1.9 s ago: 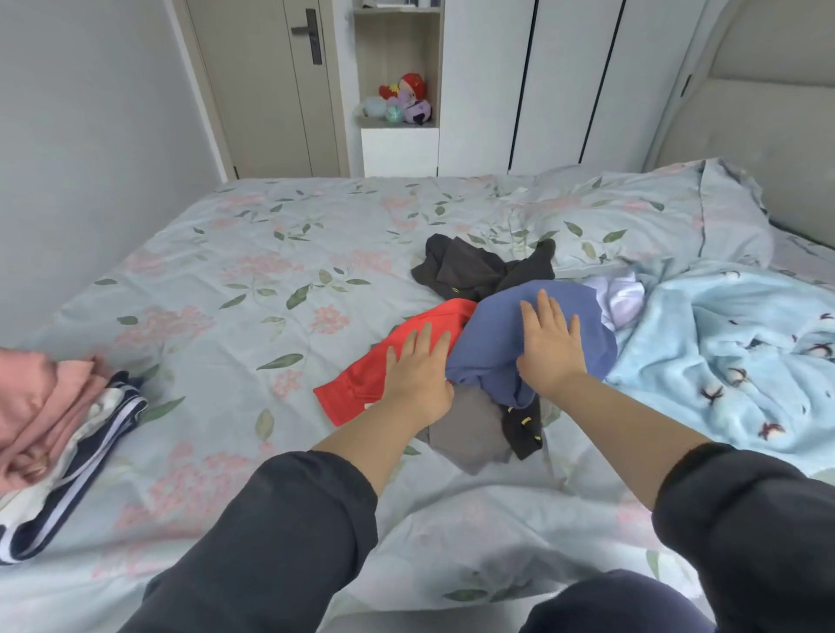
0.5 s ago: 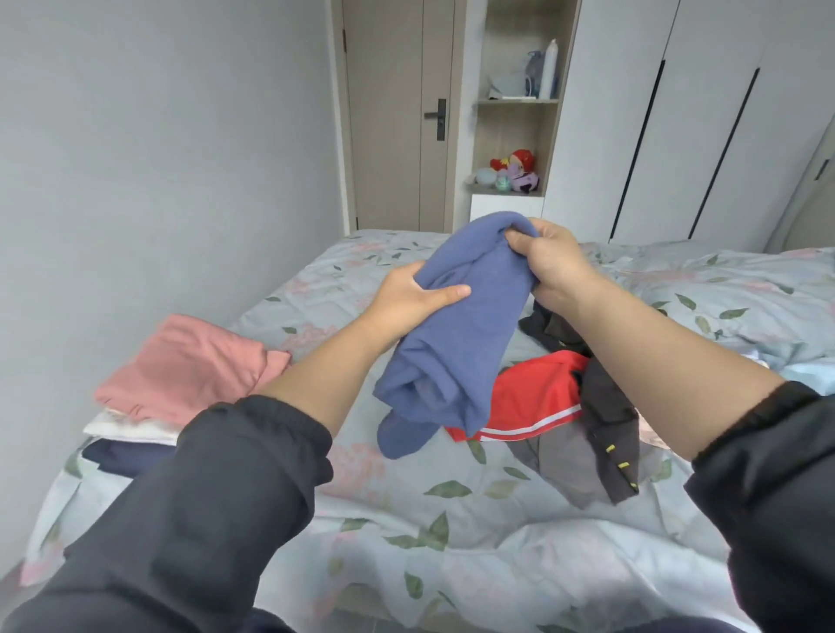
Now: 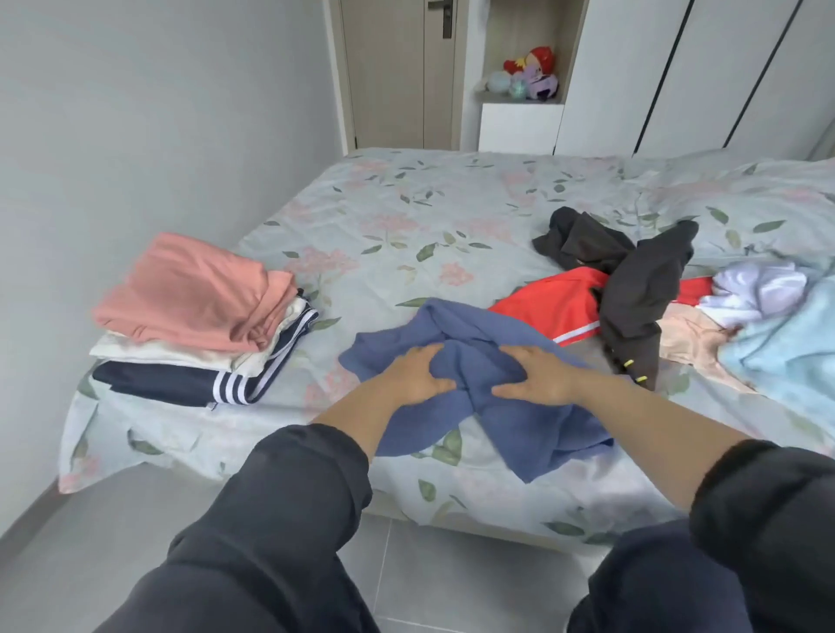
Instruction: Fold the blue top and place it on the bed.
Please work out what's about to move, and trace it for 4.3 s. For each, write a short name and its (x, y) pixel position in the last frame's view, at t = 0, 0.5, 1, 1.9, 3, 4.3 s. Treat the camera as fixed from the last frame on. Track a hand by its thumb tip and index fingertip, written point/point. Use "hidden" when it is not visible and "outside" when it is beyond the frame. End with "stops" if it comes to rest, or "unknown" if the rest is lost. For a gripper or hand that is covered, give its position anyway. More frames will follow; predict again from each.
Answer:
blue top with leaf embroidery: (472, 382) (470, 427) (454, 459) (427, 408) (444, 434) (415, 455)
left hand: (453, 382)/(442, 344) (413, 435)/(427, 445) (385, 410)/(386, 410) (394, 295)/(393, 264) (331, 375)/(327, 336) (412, 397)/(419, 398)
right hand: (494, 390)/(504, 346) (519, 444)/(527, 445) (454, 434)/(454, 433) (492, 296)/(493, 289) (501, 303)/(498, 306) (444, 430)/(462, 440)

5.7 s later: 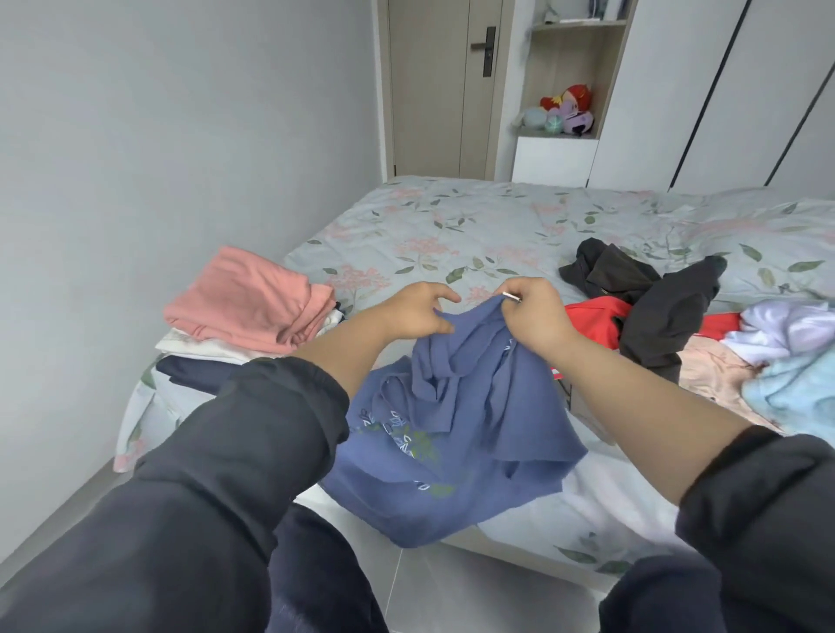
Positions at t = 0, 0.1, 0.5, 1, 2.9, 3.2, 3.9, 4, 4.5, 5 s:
blue top with leaf embroidery: (450, 431) (452, 418) (465, 306) (486, 240) (506, 371) (498, 399) (510, 417) (514, 417) (517, 411) (517, 408)
left hand: (446, 327)/(457, 306) (441, 290)/(453, 291) (374, 51)/(389, 63) outside (394, 212)/(405, 226) (410, 260)/(404, 259) (508, 360)/(497, 336) stops
right hand: (514, 306)/(494, 310) (516, 275)/(490, 273) (600, 82)/(567, 74) outside (560, 229)/(552, 215) (533, 278)/(537, 260) (586, 356)/(589, 346) (597, 340)/(595, 344) (620, 278)/(640, 286) (663, 291)/(678, 276)

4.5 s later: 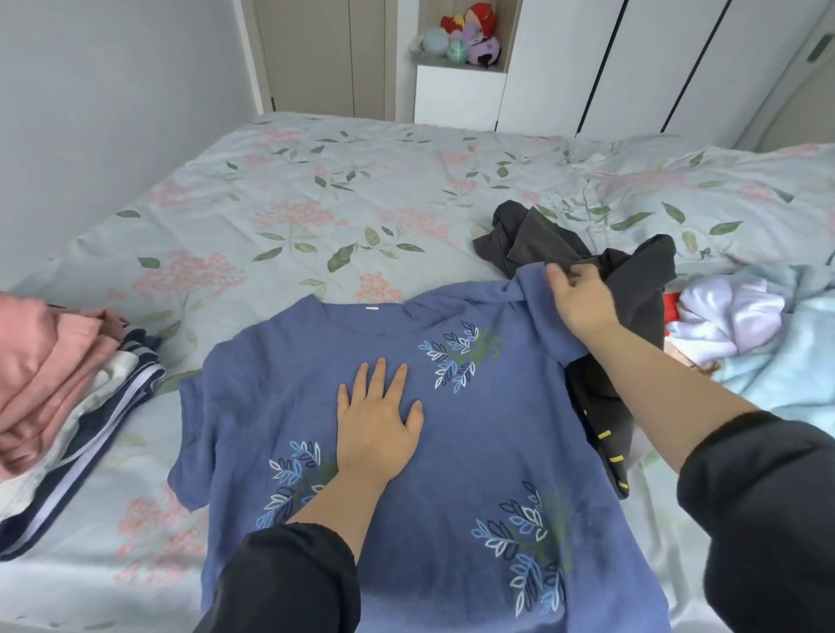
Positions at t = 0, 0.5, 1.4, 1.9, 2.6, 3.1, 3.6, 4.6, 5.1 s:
blue top with leaf embroidery: (431, 463) (430, 458) (424, 465) (420, 469) (414, 475) (417, 472) (463, 491) (457, 485) (482, 472)
left hand: (413, 397)/(398, 359) (413, 397)/(398, 360) (410, 395)/(397, 358) (524, 495)/(513, 440) (517, 496)/(514, 439) (503, 514)/(498, 454) (251, 524)/(264, 476) (139, 390)/(137, 407) (291, 502)/(276, 437)
right hand: (553, 267)/(574, 272) (604, 280)/(620, 258) (549, 383)/(554, 376) (605, 495)/(639, 516) (632, 540)/(647, 545) (610, 510)/(632, 464) (324, 505)/(350, 442) (359, 458)/(379, 429) (375, 450)/(394, 428)

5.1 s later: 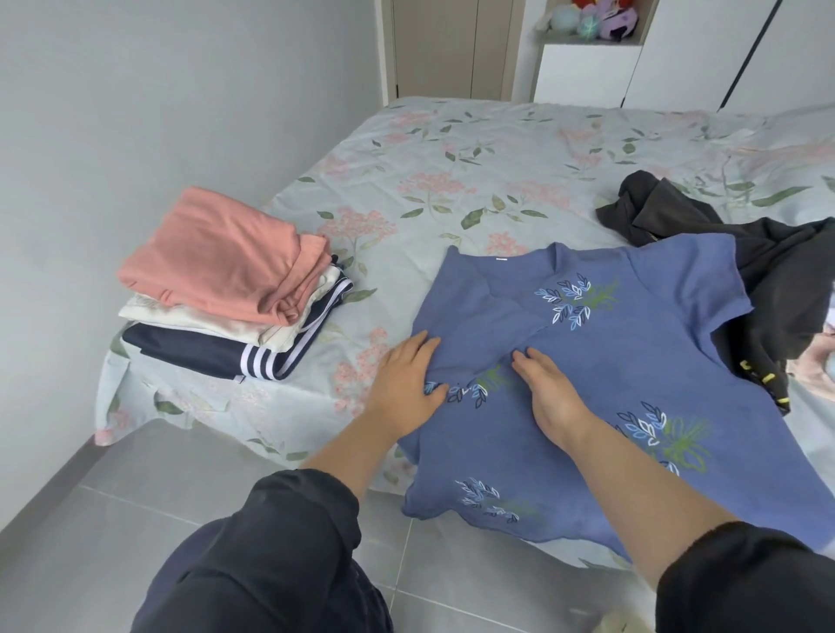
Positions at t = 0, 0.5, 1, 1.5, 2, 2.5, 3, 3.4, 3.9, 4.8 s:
blue top with leaf embroidery: (600, 385) (592, 391) (576, 394) (569, 394) (585, 388) (574, 398) (566, 395) (562, 396) (561, 395) (545, 400)
left hand: (443, 384)/(433, 338) (386, 362)/(383, 380) (401, 449)/(401, 445) (340, 458)/(346, 453) (448, 402)/(448, 366) (459, 384)/(447, 364) (531, 369)/(519, 330) stops
right hand: (512, 354)/(522, 348) (499, 368)/(509, 345) (475, 383)/(439, 341) (486, 368)/(476, 366) (509, 360)/(506, 334) (539, 371)/(540, 340) (700, 340)/(712, 306) (708, 288)/(755, 285) (721, 283)/(732, 281) (597, 348)/(597, 311)

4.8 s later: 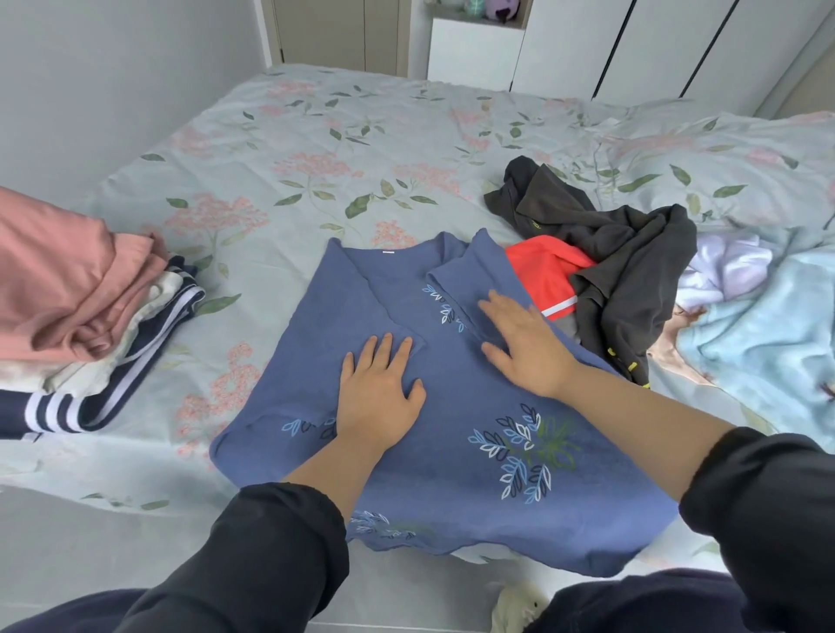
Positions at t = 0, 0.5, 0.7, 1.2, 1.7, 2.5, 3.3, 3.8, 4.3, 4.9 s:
blue top with leaf embroidery: (437, 405) (446, 400) (434, 389) (424, 384) (451, 417) (444, 435) (451, 432) (453, 430) (459, 389) (431, 347)
left hand: (416, 374)/(404, 333) (348, 296)/(335, 274) (328, 279)/(304, 268) (319, 246)/(318, 246) (318, 298)/(319, 290) (368, 396)/(367, 354) (357, 338)/(353, 297) (319, 336)/(307, 322) (290, 217)/(276, 198) (271, 148)/(287, 144)
right hand: (483, 346)/(482, 306) (486, 280)/(490, 253) (488, 246)/(496, 225) (482, 247)/(479, 246) (554, 291)/(534, 262) (513, 368)/(507, 352) (493, 333)/(465, 278) (526, 297)/(520, 290) (637, 179)/(615, 176) (547, 168)/(535, 164)

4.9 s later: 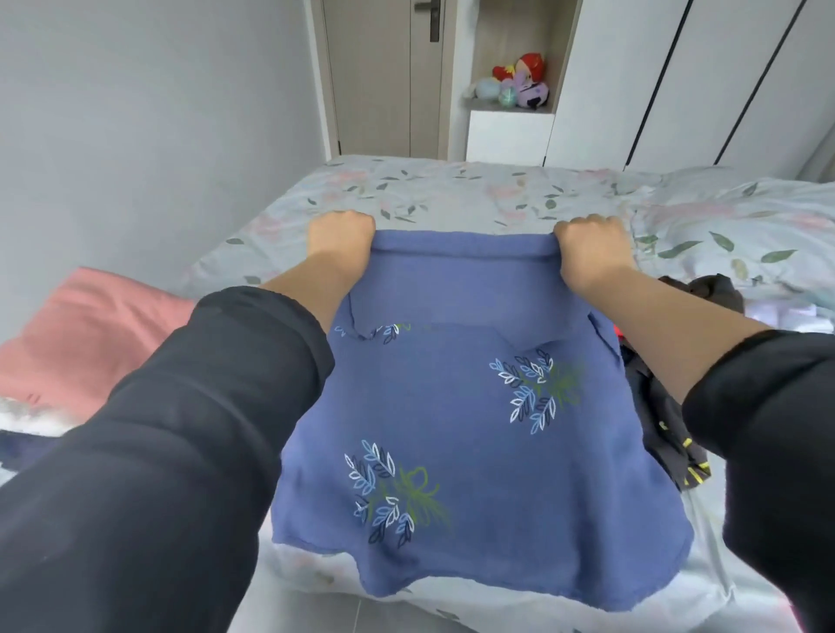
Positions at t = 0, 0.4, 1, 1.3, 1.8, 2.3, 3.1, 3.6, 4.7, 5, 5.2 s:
blue top with leaf embroidery: (476, 418) (484, 447) (471, 492) (470, 500) (470, 490) (467, 487) (474, 488) (478, 487) (542, 503) (546, 500) (568, 489)
left hand: (339, 244)/(351, 240) (353, 334)/(355, 328) (329, 504)/(344, 500) (341, 526)/(351, 527) (439, 450)/(434, 410) (439, 463)/(431, 418) (438, 461)/(430, 418) (316, 444)/(276, 413) (440, 434)/(447, 406) (464, 466)/(447, 414) (517, 474)/(497, 416)
right hand: (580, 252)/(569, 248) (604, 324)/(593, 317) (635, 512)/(611, 510) (632, 542)/(627, 551) (556, 455)/(542, 442) (626, 417)/(619, 419) (521, 426)/(532, 386) (492, 460)/(498, 423) (551, 442)/(528, 452) (555, 463)/(550, 448) (640, 433)/(631, 425)

